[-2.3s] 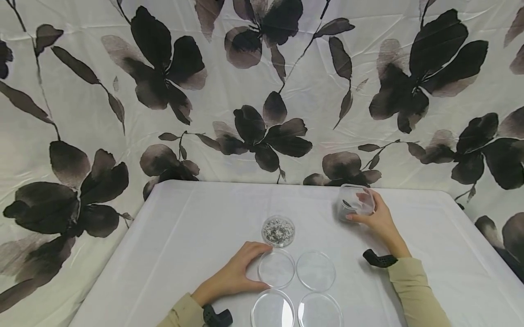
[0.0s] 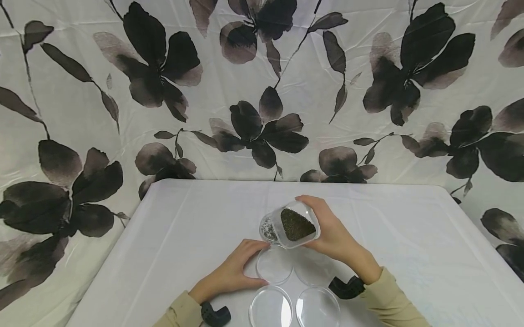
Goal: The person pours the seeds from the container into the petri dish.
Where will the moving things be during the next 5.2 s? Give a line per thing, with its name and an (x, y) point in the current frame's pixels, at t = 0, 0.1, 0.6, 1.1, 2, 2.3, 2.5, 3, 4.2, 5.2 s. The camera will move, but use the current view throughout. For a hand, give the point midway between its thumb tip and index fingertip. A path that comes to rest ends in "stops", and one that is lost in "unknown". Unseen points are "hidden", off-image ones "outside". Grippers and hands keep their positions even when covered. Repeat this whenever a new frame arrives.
clear square plastic seed container: (296, 224) (294, 228) (289, 231) (286, 226) (284, 231) (284, 233) (284, 233) (284, 232) (283, 231) (297, 215)
right hand: (288, 220) (287, 221) (281, 225) (276, 223) (278, 225) (280, 226) (280, 225) (282, 225) (281, 223) (290, 214)

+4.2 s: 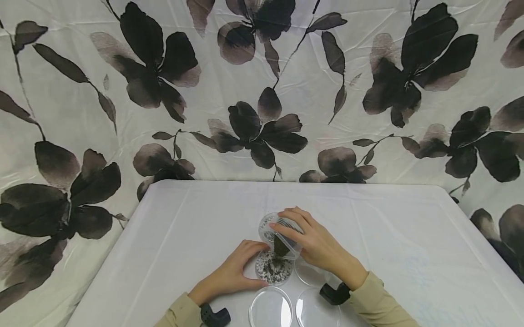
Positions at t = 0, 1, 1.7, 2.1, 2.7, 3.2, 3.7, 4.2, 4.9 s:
clear square plastic seed container: (285, 237) (298, 219) (333, 201) (345, 204) stops
right hand: (282, 228) (291, 218) (325, 201) (338, 202) (343, 208) (346, 227) (318, 256) (308, 262) (309, 256)

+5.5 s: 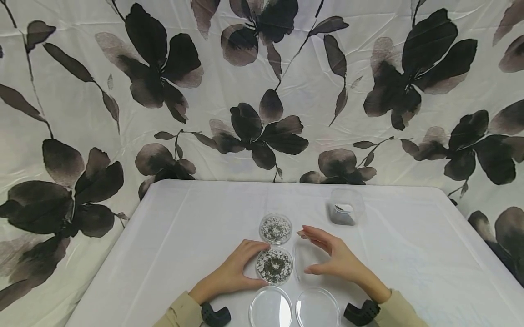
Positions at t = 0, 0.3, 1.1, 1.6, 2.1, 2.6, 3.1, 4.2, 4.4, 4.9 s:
clear round petri dish lid: (301, 257) (292, 255) (274, 260) (273, 262) stops
left hand: (261, 263) (261, 263) (259, 256) (259, 256) (259, 257) (258, 257) (258, 257) (243, 295) (250, 299) (253, 301)
right hand: (296, 246) (287, 245) (260, 255) (259, 267) (258, 274) (259, 273) (258, 274) (353, 186) (360, 190) (342, 203)

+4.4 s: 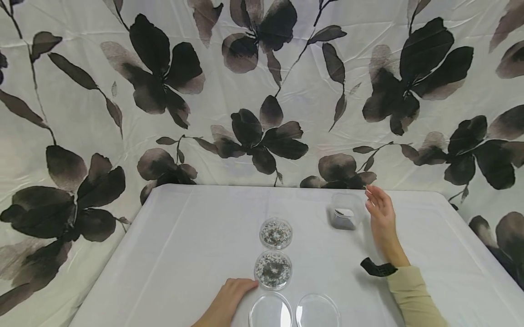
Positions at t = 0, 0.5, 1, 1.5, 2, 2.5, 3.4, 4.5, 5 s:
clear square plastic seed container: (346, 211) (346, 211) (345, 213) (343, 211) (326, 213) (300, 233) (283, 264) (275, 280) (275, 281)
right hand: (360, 194) (342, 208) (338, 210) (335, 208) (317, 212) (292, 230) (275, 259) (274, 273) (272, 274)

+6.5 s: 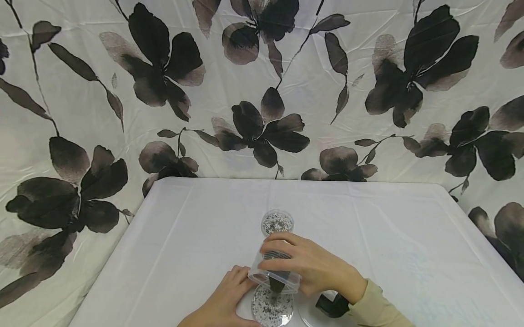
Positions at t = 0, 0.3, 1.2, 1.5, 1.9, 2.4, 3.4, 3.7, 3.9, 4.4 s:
clear square plastic seed container: (276, 271) (277, 269) (285, 257) (290, 246) (305, 229) (322, 211) (349, 199) (350, 202) stops
right hand: (273, 267) (275, 264) (276, 251) (283, 244) (295, 228) (315, 209) (340, 197) (342, 199) (344, 200) (352, 210)

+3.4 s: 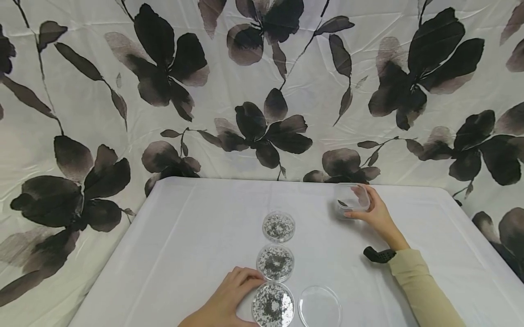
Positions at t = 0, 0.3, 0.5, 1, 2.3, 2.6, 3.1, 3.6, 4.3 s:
clear round petri dish lid: (320, 308) (320, 308) (320, 308) (320, 308) (320, 308) (318, 307) (317, 305) (304, 303) (278, 301)
right hand: (342, 199) (344, 201) (346, 202) (355, 212) (317, 302) (313, 301) (314, 298) (303, 294) (276, 292)

